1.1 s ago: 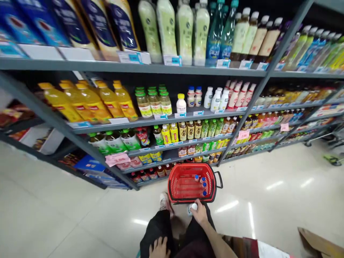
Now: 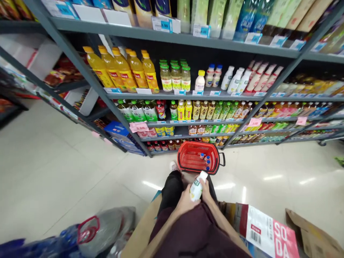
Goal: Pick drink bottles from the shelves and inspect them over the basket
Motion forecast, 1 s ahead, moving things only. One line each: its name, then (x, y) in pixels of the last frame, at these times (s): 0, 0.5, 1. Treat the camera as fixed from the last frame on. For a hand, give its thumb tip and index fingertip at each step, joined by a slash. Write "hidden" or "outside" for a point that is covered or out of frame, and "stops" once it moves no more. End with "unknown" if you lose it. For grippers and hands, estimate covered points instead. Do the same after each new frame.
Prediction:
white drink bottle with white cap: (197, 187) (202, 189) (206, 189)
left hand: (197, 201)/(195, 185) (202, 208)/(198, 183) (201, 203)/(200, 187)
right hand: (199, 178)/(197, 179) (210, 174)/(202, 174) (213, 175)/(204, 173)

